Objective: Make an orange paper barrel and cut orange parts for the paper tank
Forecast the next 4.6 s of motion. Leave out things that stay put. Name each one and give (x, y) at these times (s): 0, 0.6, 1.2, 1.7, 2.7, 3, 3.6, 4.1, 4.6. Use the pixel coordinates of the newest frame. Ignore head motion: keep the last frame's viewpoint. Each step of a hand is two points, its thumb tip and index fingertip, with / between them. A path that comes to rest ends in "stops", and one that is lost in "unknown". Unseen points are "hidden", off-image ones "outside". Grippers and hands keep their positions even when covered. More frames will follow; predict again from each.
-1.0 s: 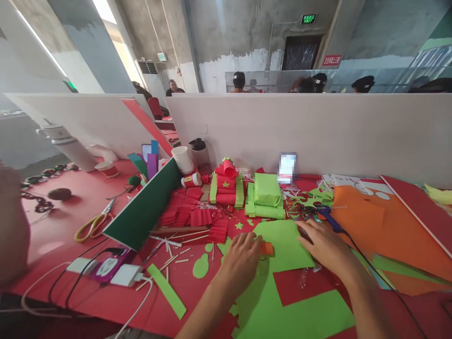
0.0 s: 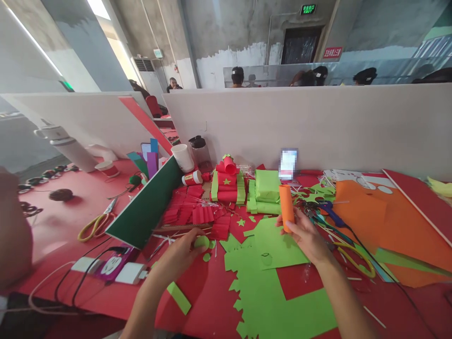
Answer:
orange paper tube: (286, 208) (310, 213) (284, 222) (271, 233) (329, 210) (343, 208) (272, 248) (276, 240) (301, 214)
rectangular green paper sheet: (279, 245) (279, 245) (279, 245) (279, 245) (288, 239) (289, 214) (257, 258) (244, 263) (270, 264)
left hand: (203, 245)/(204, 240) (210, 246)/(210, 246) (219, 243)/(220, 244) (237, 260)/(244, 251) (280, 261)/(284, 249) (268, 230)/(274, 226) (237, 235)/(246, 232) (235, 241)/(247, 237) (245, 233)/(265, 224)
right hand: (287, 222)/(284, 211) (304, 210)/(302, 218) (286, 226)/(286, 223) (275, 241)/(279, 231) (313, 210)/(312, 215) (323, 206)/(319, 212) (278, 258)/(275, 249) (277, 247)/(276, 245) (280, 225)/(282, 224)

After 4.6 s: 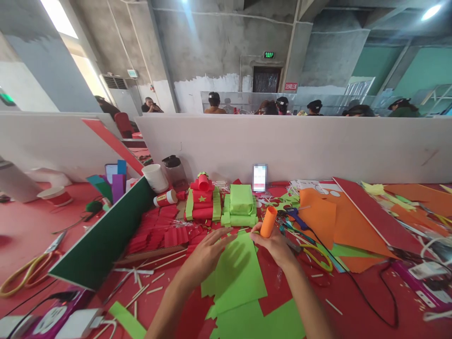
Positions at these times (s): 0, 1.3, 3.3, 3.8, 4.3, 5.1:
orange paper tube: (268, 222) hidden hidden (266, 220) (258, 222) (250, 242)
small green paper circle: hidden (258, 225) (256, 223) (257, 223) (241, 218) (246, 223)
left hand: (219, 249)/(238, 237) (257, 225)/(254, 226) (255, 231)/(257, 227) (253, 228)/(257, 226) (246, 219)/(245, 219) (249, 222)/(245, 225)

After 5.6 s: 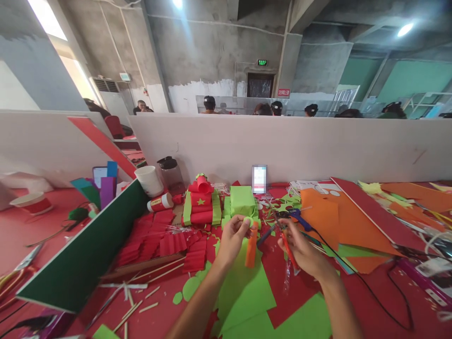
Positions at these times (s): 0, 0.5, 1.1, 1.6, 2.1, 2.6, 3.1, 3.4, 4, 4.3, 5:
orange paper tube: (251, 246) (247, 248) (247, 248) (248, 246) (250, 244) (250, 244) (250, 235) (257, 232) (268, 219) (267, 221) (274, 222)
small green paper circle: (249, 222) (245, 220) (246, 223) (247, 223) (248, 228) hidden hidden hidden (257, 229) stops
red-handled scissors: (287, 247) (262, 248) (260, 249) (265, 248) (297, 240) (303, 248) (317, 251) stops
left hand: (251, 221)/(249, 225) (248, 217)/(245, 223) (249, 220)/(247, 225) (250, 219)/(247, 225) (251, 227)/(248, 234) (253, 240)/(248, 243) (255, 230)/(246, 235) (259, 230)/(253, 233) (258, 230)/(255, 232) (259, 231)/(253, 230) (255, 230)/(256, 224)
right hand: (280, 239)/(278, 223) (261, 244)/(253, 236) (260, 244)/(252, 242) (261, 243)/(258, 239) (302, 245)/(294, 233) (303, 248)/(294, 239) (263, 241)/(263, 226) (254, 241)/(253, 226) (269, 224)/(267, 219) (267, 225)/(265, 222) (267, 227)/(269, 225)

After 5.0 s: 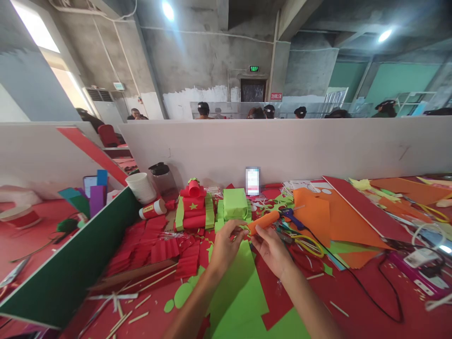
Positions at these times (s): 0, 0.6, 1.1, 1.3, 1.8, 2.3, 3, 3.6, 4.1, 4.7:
orange paper tube: (264, 222) (269, 225) (269, 228) (270, 229) (272, 228) (274, 229) (271, 221) (260, 233) (243, 245) (245, 239)
small green paper circle: (246, 229) (248, 226) hidden hidden hidden hidden (247, 252) hidden hidden hidden
left hand: (246, 231)/(247, 226) (250, 233)/(251, 221) (249, 231)/(249, 219) (250, 232)/(250, 220) (251, 233)/(252, 219) (253, 235)/(255, 222) (246, 251)/(245, 251) (246, 238)/(252, 217) (243, 247)/(247, 237) (240, 248)/(247, 238)
right hand: (258, 228)/(260, 225) (259, 228)/(259, 225) (260, 227)/(259, 222) (260, 227)/(260, 222) (261, 226)/(262, 220) (259, 226)/(261, 220) (270, 221)/(269, 215) (260, 229)/(255, 220) (273, 222)/(267, 220) (290, 216)/(292, 217)

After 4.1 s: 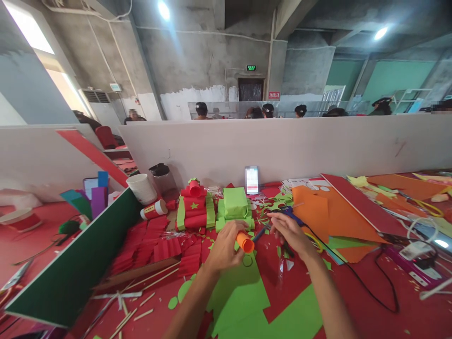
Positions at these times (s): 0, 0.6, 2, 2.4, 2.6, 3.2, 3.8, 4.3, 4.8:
orange paper tube: (244, 242) (246, 237) (241, 230) (241, 230) (241, 229) (240, 230) (238, 233) stops
blue hot glue gun: (294, 217) (289, 212) (307, 213) (309, 205) (305, 206) (286, 211) (277, 224) stops
left hand: (244, 245)/(248, 235) (241, 245)/(248, 236) (246, 235)/(242, 232) (245, 235)/(243, 229) (243, 233)/(241, 228) (245, 235)/(240, 230) (246, 238)/(240, 231) stops
right hand: (273, 219)/(267, 217) (289, 214)/(292, 215) (304, 217)/(305, 221) (304, 209)/(303, 217) (301, 213)/(295, 214) (289, 226)/(281, 224) (277, 228)/(273, 233) (271, 229)/(274, 238) (270, 228)/(276, 238)

